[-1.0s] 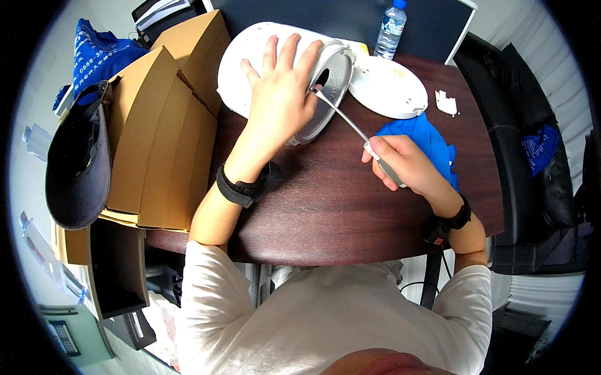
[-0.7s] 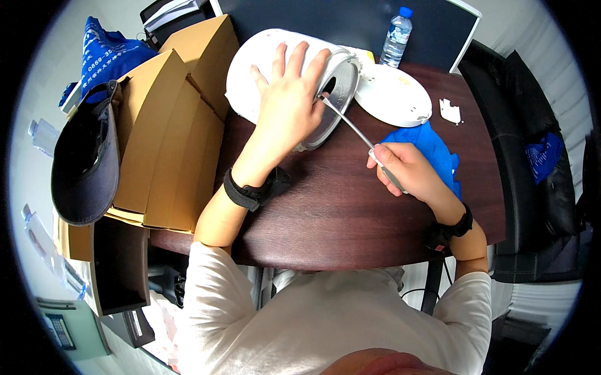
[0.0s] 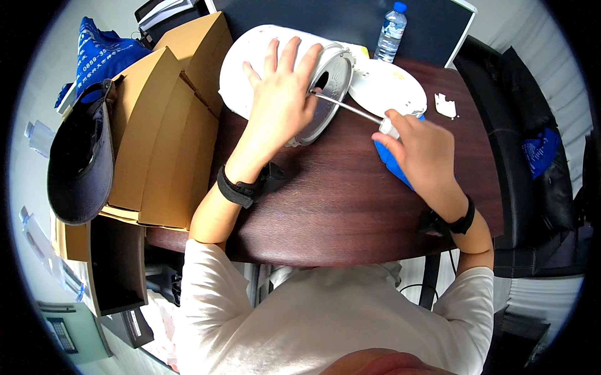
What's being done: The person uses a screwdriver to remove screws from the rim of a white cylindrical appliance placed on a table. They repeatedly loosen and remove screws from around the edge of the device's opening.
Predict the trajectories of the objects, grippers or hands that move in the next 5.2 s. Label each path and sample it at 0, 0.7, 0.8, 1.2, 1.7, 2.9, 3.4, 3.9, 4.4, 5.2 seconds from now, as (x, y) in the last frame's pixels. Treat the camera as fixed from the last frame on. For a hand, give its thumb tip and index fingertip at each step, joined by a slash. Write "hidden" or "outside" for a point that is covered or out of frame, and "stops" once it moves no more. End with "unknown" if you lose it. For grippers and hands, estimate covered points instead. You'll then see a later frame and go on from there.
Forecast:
screwdriver with grey and white handle: (382, 123) (369, 146) (366, 146) (362, 146) (364, 146) (386, 94) (330, 86) (315, 103) (317, 102) (318, 107)
right hand: (376, 138)/(389, 120) (373, 140)/(360, 163) (370, 140)/(358, 163) (365, 143)/(355, 162) (366, 141)/(356, 160) (385, 97)/(390, 81) (313, 95)/(321, 90) (313, 102)/(319, 90) (315, 103)/(320, 89) (318, 106)/(319, 90)

